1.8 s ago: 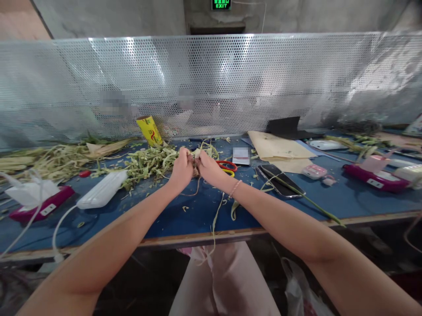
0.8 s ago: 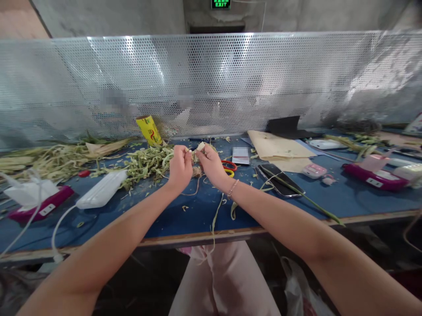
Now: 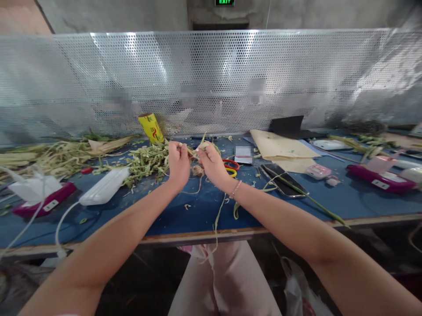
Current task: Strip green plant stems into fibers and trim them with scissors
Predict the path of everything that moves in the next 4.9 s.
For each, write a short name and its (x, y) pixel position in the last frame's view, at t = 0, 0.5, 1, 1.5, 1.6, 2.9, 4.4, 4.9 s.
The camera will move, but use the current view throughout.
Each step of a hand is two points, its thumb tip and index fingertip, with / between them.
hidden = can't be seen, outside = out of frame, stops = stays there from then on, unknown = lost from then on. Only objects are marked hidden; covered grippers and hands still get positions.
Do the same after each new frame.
pale green folded plant strip: (196, 153) (199, 151) (198, 152) (204, 148) (204, 148) (205, 150) (200, 151) (199, 150)
left hand: (185, 143)/(182, 148) (193, 149)/(188, 151) (188, 144)/(185, 149) (195, 149)/(190, 146) (195, 150)/(192, 146) (201, 152)/(201, 152) (201, 158)/(199, 157) (196, 152)/(195, 155)
right hand: (197, 150)/(200, 155) (199, 147)/(202, 151) (199, 148)/(201, 152) (209, 142)/(209, 147) (209, 143)/(210, 146) (203, 148)/(204, 151) (200, 153)/(202, 154) (203, 149)/(200, 151)

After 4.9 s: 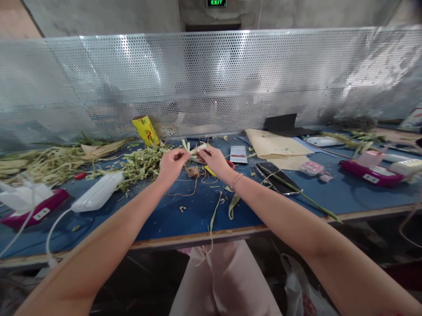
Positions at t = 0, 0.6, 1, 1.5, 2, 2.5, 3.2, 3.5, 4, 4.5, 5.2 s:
left hand: (191, 153)/(190, 157) (198, 161)/(194, 165) (198, 161)/(197, 164) (193, 154)/(192, 165) (193, 152)/(191, 160) (193, 152)/(191, 158) (194, 158)/(193, 154) (194, 157)/(194, 152) (196, 158)/(194, 156) (193, 156)/(193, 153) (197, 158)/(196, 154)
right hand: (197, 151)/(195, 153) (191, 156)/(192, 158) (192, 156)/(195, 149) (198, 153)/(200, 150) (194, 151)/(191, 151) (192, 158)/(195, 157) (195, 157)/(198, 152) (193, 158)/(197, 153) (193, 161)/(197, 155) (193, 157)/(195, 153) (195, 153)/(198, 153)

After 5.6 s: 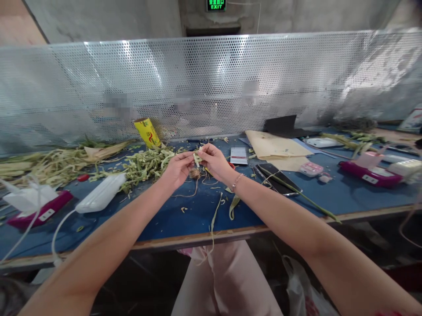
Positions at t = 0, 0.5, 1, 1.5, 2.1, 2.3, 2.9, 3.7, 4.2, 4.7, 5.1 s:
left hand: (194, 157)/(194, 154) (194, 158)/(194, 155) (194, 160)/(191, 164) (191, 157)/(191, 162) (192, 158)/(190, 161) (192, 159)/(190, 161) (190, 153)/(187, 158) (187, 151)/(184, 156) (184, 148)/(180, 154) (196, 152)/(191, 163) (200, 158)/(193, 163)
right hand: (198, 152)/(202, 153) (196, 152)/(201, 153) (194, 156)/(199, 157) (194, 157)/(197, 159) (193, 158)/(194, 161) (193, 158)/(193, 161) (193, 155)/(196, 160) (195, 153)/(198, 156) (196, 151)/(198, 154) (201, 149)/(203, 151) (203, 148)/(205, 150)

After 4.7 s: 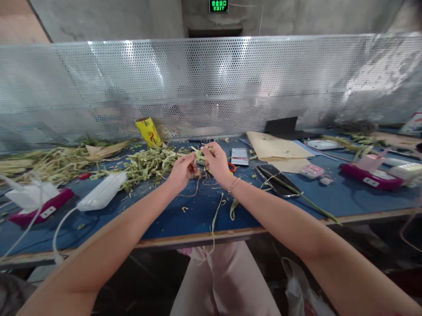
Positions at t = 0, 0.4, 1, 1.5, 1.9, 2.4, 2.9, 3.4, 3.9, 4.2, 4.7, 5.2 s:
pale green folded plant strip: (199, 156) (200, 155) (202, 156) (202, 156) (198, 156) (194, 157) (191, 160) (196, 156) (194, 156) (195, 154) (196, 155) (190, 158)
left hand: (197, 152)/(192, 163) (201, 157)/(195, 163) (202, 159)/(198, 160) (201, 161)/(197, 160) (196, 152)/(193, 163) (192, 153)/(190, 160) (187, 150)/(186, 158) (191, 153)/(189, 157) (188, 152)/(186, 156) (191, 153)/(189, 157) (197, 154)/(194, 159) unknown
right hand: (203, 149)/(204, 151) (204, 148)/(206, 150) (206, 146)/(208, 149) (206, 146)/(208, 149) (201, 149)/(202, 153) (196, 154)/(197, 157) (192, 158)/(191, 163) (200, 149)/(202, 152) (195, 151)/(199, 155) (195, 154)/(200, 160) (197, 154)/(200, 159) (190, 158)/(196, 163)

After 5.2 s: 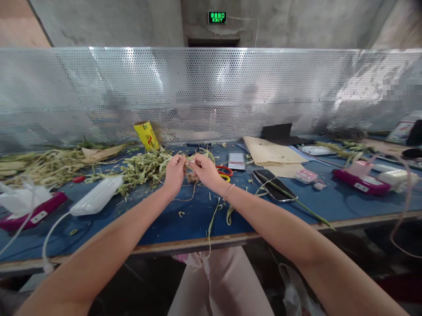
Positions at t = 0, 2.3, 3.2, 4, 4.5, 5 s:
right hand: (188, 162)/(193, 168) (193, 156)/(198, 159) (195, 159)/(198, 161) (197, 163)/(191, 162) (195, 165)/(189, 167) (193, 163)/(192, 165)

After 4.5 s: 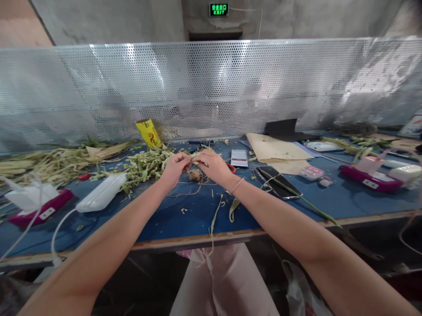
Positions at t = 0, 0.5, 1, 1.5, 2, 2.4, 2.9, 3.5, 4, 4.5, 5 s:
right hand: (196, 162)/(191, 164) (195, 160)/(193, 162) (196, 158)/(199, 158) (198, 157)/(197, 151) (195, 159)/(197, 153) (194, 158)/(196, 159) (196, 156)/(195, 155) (195, 157)/(197, 161) (191, 163)/(197, 162) (192, 163)/(195, 164) (197, 156)/(198, 160)

